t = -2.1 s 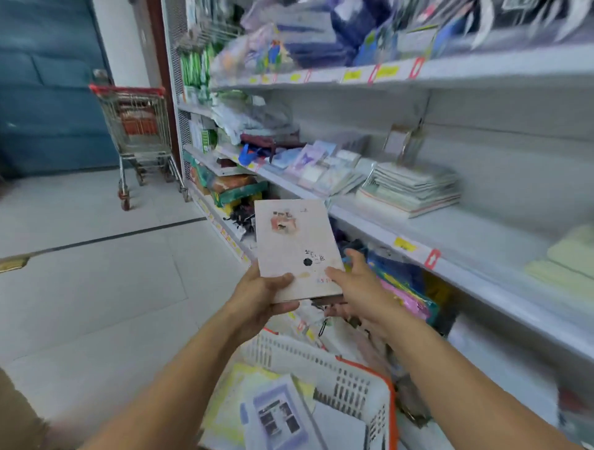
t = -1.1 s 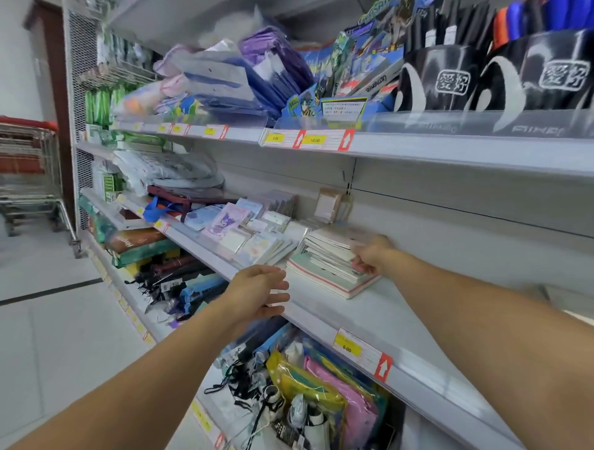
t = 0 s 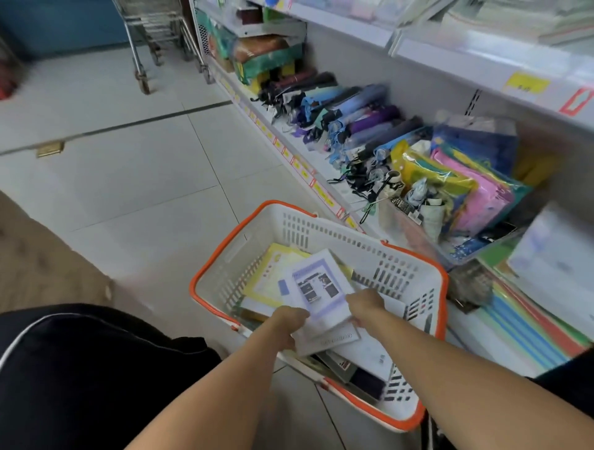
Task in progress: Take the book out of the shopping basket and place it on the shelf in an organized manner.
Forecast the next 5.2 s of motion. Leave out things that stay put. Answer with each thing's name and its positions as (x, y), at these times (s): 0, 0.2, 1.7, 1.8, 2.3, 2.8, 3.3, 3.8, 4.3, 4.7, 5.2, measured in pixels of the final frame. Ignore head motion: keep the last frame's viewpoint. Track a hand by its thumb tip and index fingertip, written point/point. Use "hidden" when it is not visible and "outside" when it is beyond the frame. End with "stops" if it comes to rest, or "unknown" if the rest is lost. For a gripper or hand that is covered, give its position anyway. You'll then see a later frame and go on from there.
small notebook with purple frame: (318, 288) (309, 268) hidden hidden hidden hidden hidden hidden hidden hidden hidden
small white notebook with blue band: (329, 337) (329, 337) (349, 131) (376, 70) outside outside outside outside outside outside hidden
small pale yellow illustrated notebook: (280, 276) (280, 276) (280, 276) (280, 276) (280, 276) (280, 276) (280, 276) (307, 281) (325, 264) outside outside
left hand: (308, 313)/(303, 322) (297, 280)/(307, 298) (334, 154)/(335, 144) (346, 119)/(349, 102) outside outside (309, 246)/(309, 251) (276, 297)/(276, 299) (302, 266)/(294, 288) (345, 86)/(347, 92) outside
right hand: (346, 299)/(351, 303) (330, 274)/(327, 273) (380, 156)/(378, 153) (402, 115)/(390, 111) outside outside (326, 228)/(340, 229) (315, 321)/(347, 274) (344, 272)/(340, 268) (411, 101)/(396, 103) outside

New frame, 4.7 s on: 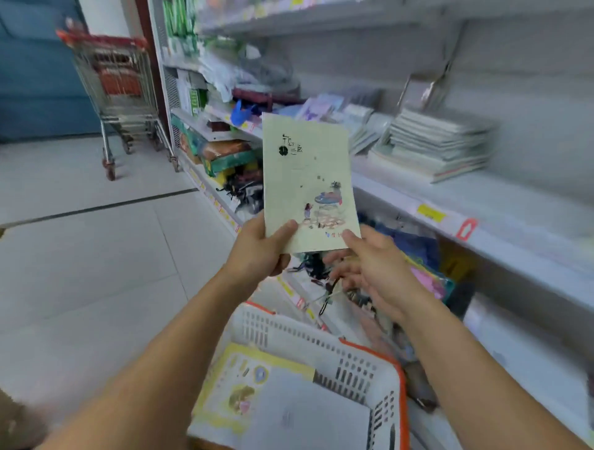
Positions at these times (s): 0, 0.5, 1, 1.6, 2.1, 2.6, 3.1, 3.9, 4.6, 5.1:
small pale yellow illustrated notebook: (308, 184) (466, 71) (434, 121) hidden hidden hidden hidden hidden hidden (441, 121)
gray notebook with white back: (306, 416) (306, 416) (306, 416) (297, 438) (282, 408) (187, 362) (150, 354) (68, 351) outside hidden
yellow-bordered cartoon notebook: (237, 390) (237, 390) (237, 390) (237, 390) (237, 390) (237, 390) (254, 399) (289, 325) (444, 145) (544, 179)
left hand: (290, 221)/(293, 225) (372, 117)/(374, 129) (315, 244)/(315, 256) (232, 412)/(224, 417) (269, 351)/(267, 391) (193, 351)/(187, 344) (156, 355)/(150, 353) (125, 315)/(105, 296) (387, 151)/(393, 158) (447, 183)/(449, 182)
right hand: (344, 234)/(332, 234) (467, 105)/(467, 97) (438, 134)/(433, 134) outside/(347, 392) (310, 366)/(302, 358) (286, 408)/(301, 409) (272, 421)/(290, 429) (315, 324)/(300, 325) (511, 180)/(477, 190) (536, 195)/(536, 181)

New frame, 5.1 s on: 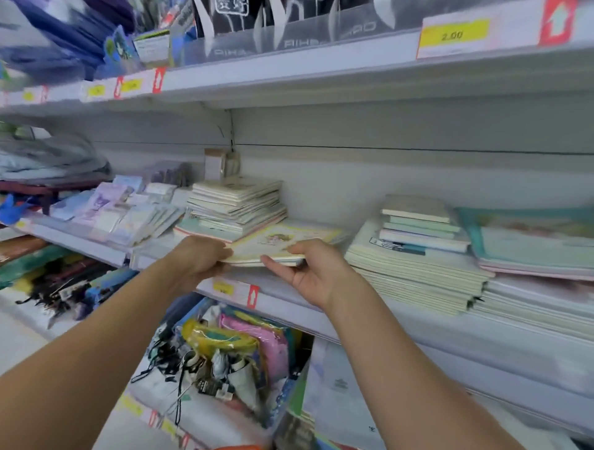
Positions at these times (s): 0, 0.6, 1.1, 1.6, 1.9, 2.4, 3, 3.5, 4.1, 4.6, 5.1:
yellow-bordered cartoon notebook: (283, 241) (296, 235) (303, 236) (293, 246) stops
watercolor landscape notebook: outside outside outside outside outside outside outside outside outside (64, 410) (92, 306)
left hand: (229, 253)/(230, 253) (267, 259)/(246, 238) (270, 254)/(257, 237) (144, 314)/(142, 321) outside outside outside outside outside outside (22, 342)/(50, 321)
right hand: (282, 255)/(281, 242) (301, 258)/(303, 260) (313, 266)/(314, 257) (161, 326)/(164, 332) outside outside outside outside outside (84, 449)/(83, 420) (149, 313)/(180, 298)

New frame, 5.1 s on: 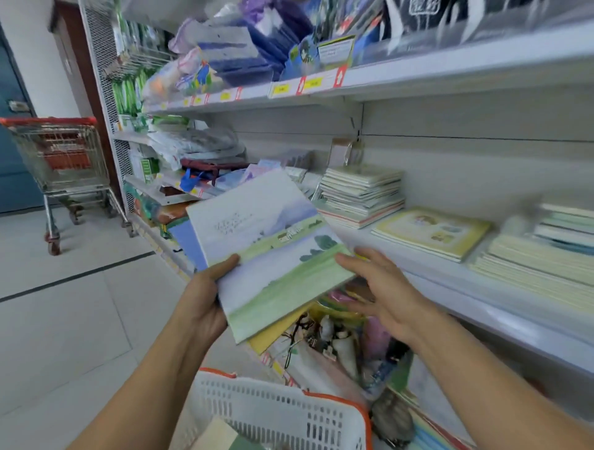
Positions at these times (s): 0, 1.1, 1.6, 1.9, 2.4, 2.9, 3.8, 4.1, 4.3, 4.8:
watercolor landscape notebook: (269, 251) (429, 224) (430, 226) (425, 226) (408, 221) stops
beige notebook with ink drawing: (215, 436) (215, 436) (215, 436) (215, 436) (215, 436) (215, 436) (215, 436) (215, 436) (215, 436) outside
left hand: (248, 260)/(257, 252) (404, 235)/(393, 225) (396, 242)/(381, 217) (400, 244)/(383, 222) (378, 221)/(363, 200) outside outside (216, 422)/(224, 434) outside/(176, 446) outside
right hand: (329, 257)/(337, 255) (414, 241)/(436, 234) (433, 255)/(476, 235) (440, 257)/(472, 239) (431, 232)/(443, 210) outside outside outside outside outside/(280, 446)

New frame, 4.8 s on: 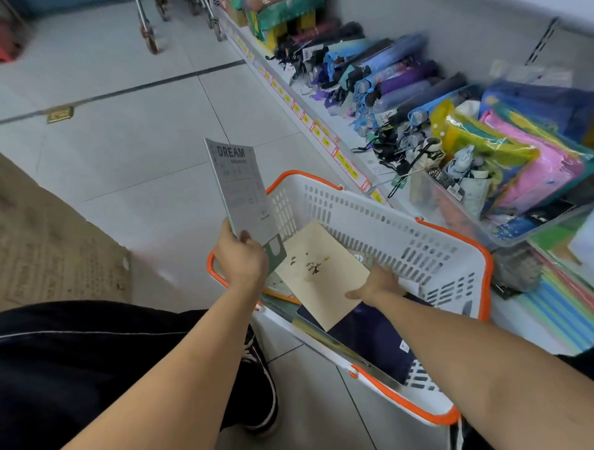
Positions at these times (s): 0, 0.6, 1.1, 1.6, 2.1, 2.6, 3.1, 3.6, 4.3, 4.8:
green and white DREAM notebook: (245, 204) (243, 215) (238, 211) (320, 127) hidden hidden hidden hidden hidden hidden
beige notebook with ink drawing: (320, 273) (323, 273) (322, 272) (400, 71) outside outside outside outside outside outside
left hand: (238, 237)/(241, 220) (241, 246)/(241, 228) (234, 242)/(230, 219) (310, 121)/(309, 116) outside outside outside outside outside (342, 238)/(338, 244)
right hand: (343, 297)/(373, 257) (346, 296)/(375, 279) (359, 268)/(358, 259) (521, 81)/(509, 56) unknown

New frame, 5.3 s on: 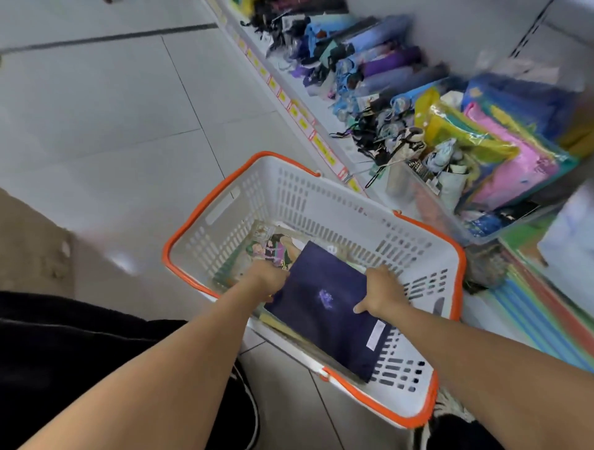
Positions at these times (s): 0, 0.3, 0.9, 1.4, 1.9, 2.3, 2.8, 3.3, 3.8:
navy constellation notebook: (329, 308) (351, 282) (238, 233) (229, 204) (296, 64) outside hidden hidden hidden
Passcare illustrated notebook: (271, 252) (271, 252) (304, 274) (306, 267) outside outside outside outside outside
left hand: (286, 278)/(284, 283) (330, 241)/(324, 283) (227, 238)/(229, 235) (219, 206)/(220, 204) (277, 69)/(284, 73) outside outside outside outside
right hand: (353, 313)/(368, 283) (355, 259)/(348, 253) (311, 286)/(344, 286) (313, 282)/(311, 280) (582, 24)/(563, 8) outside unknown

